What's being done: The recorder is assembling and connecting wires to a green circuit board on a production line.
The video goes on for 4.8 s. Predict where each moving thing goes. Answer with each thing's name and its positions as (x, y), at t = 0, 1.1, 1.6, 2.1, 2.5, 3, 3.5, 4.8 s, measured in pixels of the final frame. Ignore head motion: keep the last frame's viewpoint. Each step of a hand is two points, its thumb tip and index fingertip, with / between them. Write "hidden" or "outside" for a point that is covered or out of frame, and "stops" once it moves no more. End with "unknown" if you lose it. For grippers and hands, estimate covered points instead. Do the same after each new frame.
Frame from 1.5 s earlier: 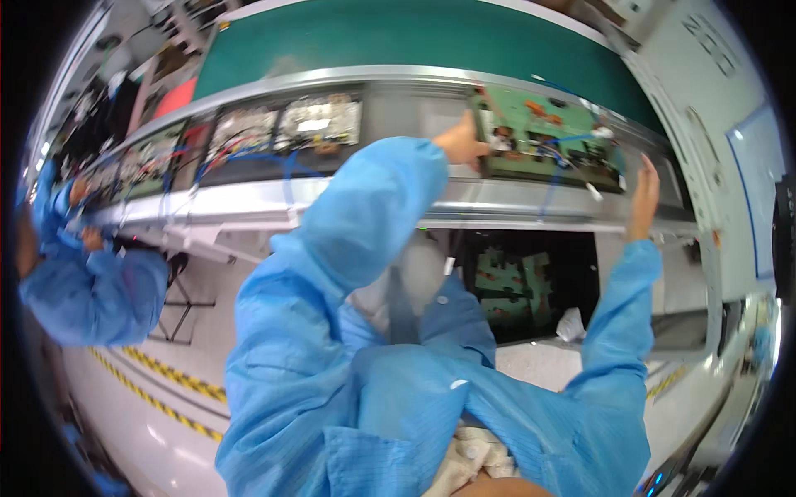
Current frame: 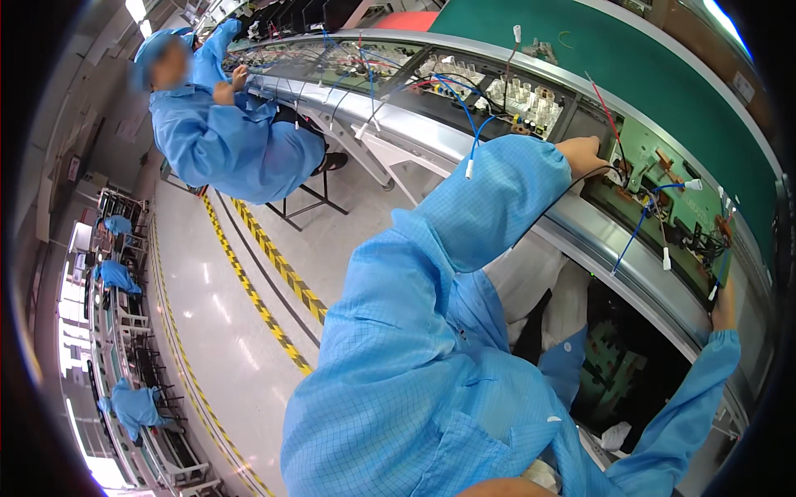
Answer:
bundle of red, blue and black wires: (644, 199) (644, 199) (663, 179) (670, 159) (669, 156) (672, 158) (681, 165) (684, 170)
left hand: (607, 169)/(590, 154) (598, 174)/(604, 116) (622, 160)/(628, 156) (655, 169)/(648, 162) (661, 169)/(653, 165) (664, 172)/(659, 174) (667, 173)/(663, 177) (666, 180)/(659, 170)
right hand: (722, 267)/(714, 261) (658, 248)/(680, 205) (654, 168)/(651, 168) (657, 155)/(661, 157) (667, 163)/(670, 164) (682, 192)/(681, 186) (673, 172)/(672, 171) (689, 160)/(682, 161)

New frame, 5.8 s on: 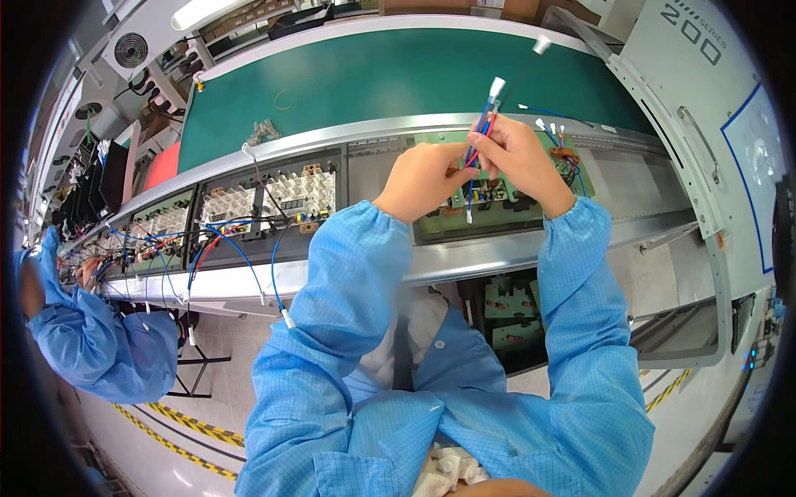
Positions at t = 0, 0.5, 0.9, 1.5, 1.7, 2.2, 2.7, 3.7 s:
bundle of red, blue and black wires: (480, 137) (506, 147) (493, 143) (478, 145) (472, 144) (475, 150) (476, 147) (475, 143)
left hand: (474, 174)/(458, 171) (477, 182)/(477, 176) (472, 187)/(471, 184) (469, 182)/(469, 183) (467, 183)/(465, 183) (465, 180)/(465, 184) (468, 180)/(468, 183) (488, 178)/(479, 170)
right hand: (474, 136)/(475, 142) (498, 153)/(501, 163) (488, 148)/(495, 157) (468, 127)/(475, 120) (459, 147)/(469, 132) (467, 129)/(475, 126) (490, 135)/(482, 125) (490, 146)/(482, 137)

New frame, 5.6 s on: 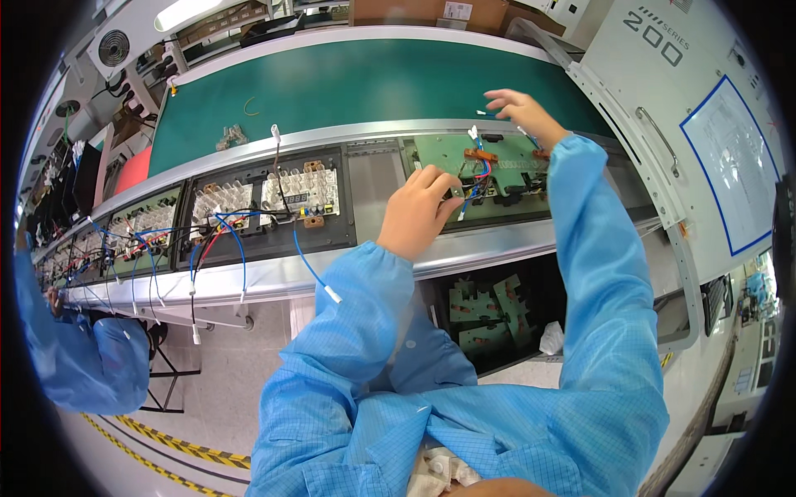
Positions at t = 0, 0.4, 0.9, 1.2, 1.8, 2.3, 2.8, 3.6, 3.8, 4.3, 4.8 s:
circuit board carrier with green cover: (488, 178) (488, 178) (488, 178) (488, 178) (488, 178) (488, 178) (488, 178) (488, 178) (488, 178) (603, 166) (583, 182)
left hand: (461, 196)/(453, 194) (410, 236)/(410, 236) (388, 251)/(393, 249) (386, 250)/(390, 249) (383, 254)/(388, 251) (380, 254)/(386, 251) (422, 257)/(402, 233) (531, 235)/(529, 216) (552, 233)/(550, 216) (446, 315)/(454, 270) (209, 318)/(214, 315)
right hand: (500, 109)/(489, 99) (483, 201)/(482, 202) (556, 196)/(555, 194) (560, 180)/(561, 185) (553, 176)/(550, 188) (550, 181)/(547, 190) (555, 216)/(556, 209) (503, 194)/(481, 193) (501, 193)/(496, 194) (563, 184)/(562, 187) (511, 302)/(511, 289)

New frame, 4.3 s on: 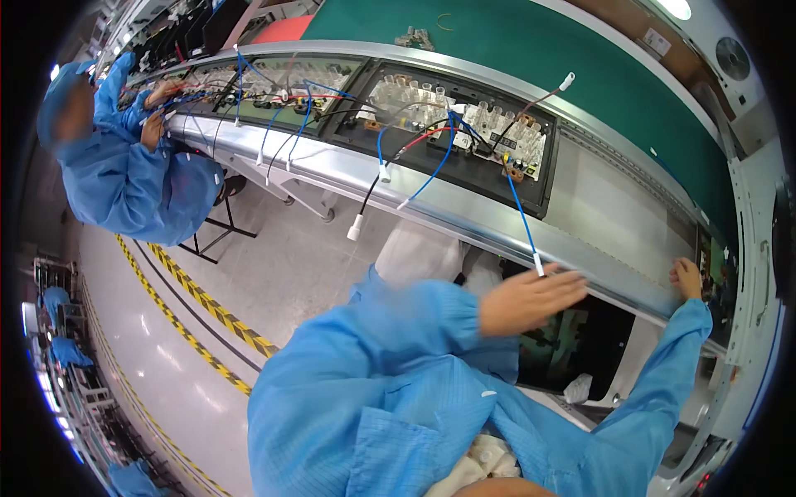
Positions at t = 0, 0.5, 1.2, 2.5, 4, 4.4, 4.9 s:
green cover plate with brown clamps: hidden hidden hidden (552, 330) (607, 420) (465, 378) (401, 267)
left hand: (541, 320)/(576, 287) (318, 211)/(323, 209) (306, 248)/(316, 249) (216, 341)/(216, 343) (472, 423)/(490, 441) (295, 371)/(360, 303) (121, 283)/(226, 97)
right hand: (675, 259)/(672, 261) (581, 334)/(588, 323) (498, 347)/(500, 344) (535, 347)/(555, 338) (492, 464)/(565, 380) (442, 421)/(487, 360) (704, 384)/(750, 341)

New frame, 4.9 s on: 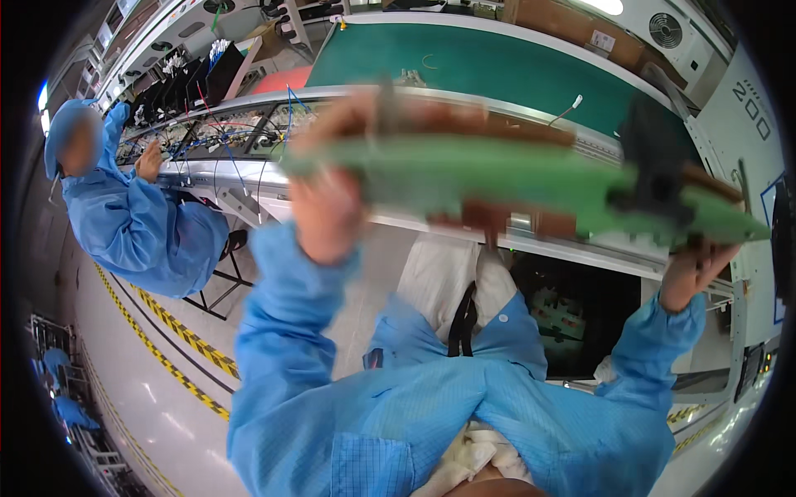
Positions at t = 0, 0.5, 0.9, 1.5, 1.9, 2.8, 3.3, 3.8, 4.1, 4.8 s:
green cover plate with brown clamps: (522, 186) (550, 56) (522, 113) (514, 132) (513, 132) (507, 145) (509, 150) (505, 150) (504, 152) (505, 157)
left hand: (340, 177)/(377, 92) (445, 13)/outside (459, 60)/(448, 64) (439, 93)/(440, 88) (446, 91)/(450, 88) (452, 105)/(454, 103) (454, 107)/(452, 105) (455, 113)/(454, 112) (454, 114)/(454, 112) (448, 116)/(448, 114)
right hand: (710, 245)/(731, 212) (626, 89)/(636, 67) (599, 130)/(598, 111) (593, 140)/(594, 119) (593, 138)/(592, 120) (590, 135)/(582, 127) (591, 140)/(579, 135) (588, 138)/(575, 136) (587, 141)/(574, 138) (588, 153)/(575, 149)

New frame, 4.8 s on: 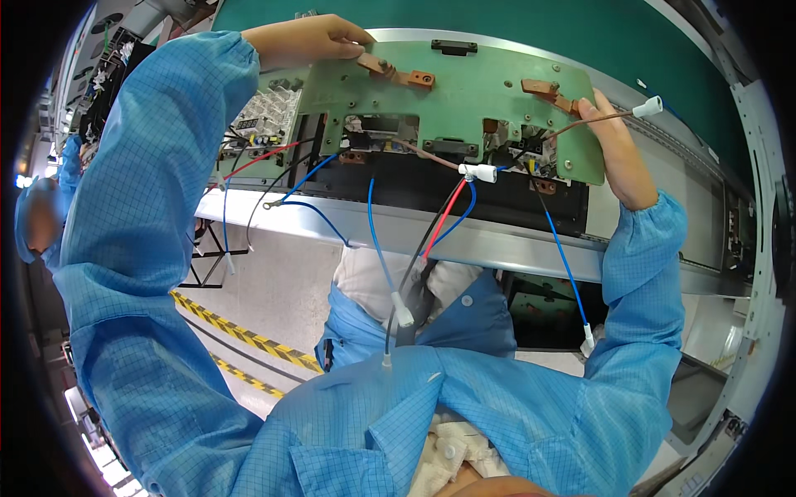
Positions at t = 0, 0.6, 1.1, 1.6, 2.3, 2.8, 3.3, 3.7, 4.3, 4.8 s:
green cover plate with brown clamps: (450, 102) (467, 104) (475, 101) (476, 103) (520, 92) (553, 72) (558, 26) (498, 40) (487, 42) (484, 41)
left hand: (359, 53)/(367, 47) (376, 48)/(382, 42) (389, 50)/(394, 44) (393, 51)/(395, 51) (467, 73)/(469, 46) (483, 79)/(510, 26) (519, 16)/outside (387, 34)/outside (373, 28)/outside (369, 31)/outside
right hand: (588, 102)/(569, 90) (595, 112)/(581, 94) (594, 113)/(586, 93) (574, 81)/(561, 61) (608, 85)/(593, 77) (620, 65)/(607, 59) (630, 31)/(622, 22) (597, 28)/(582, 21) (592, 27)/(577, 20) (593, 19)/(576, 12)

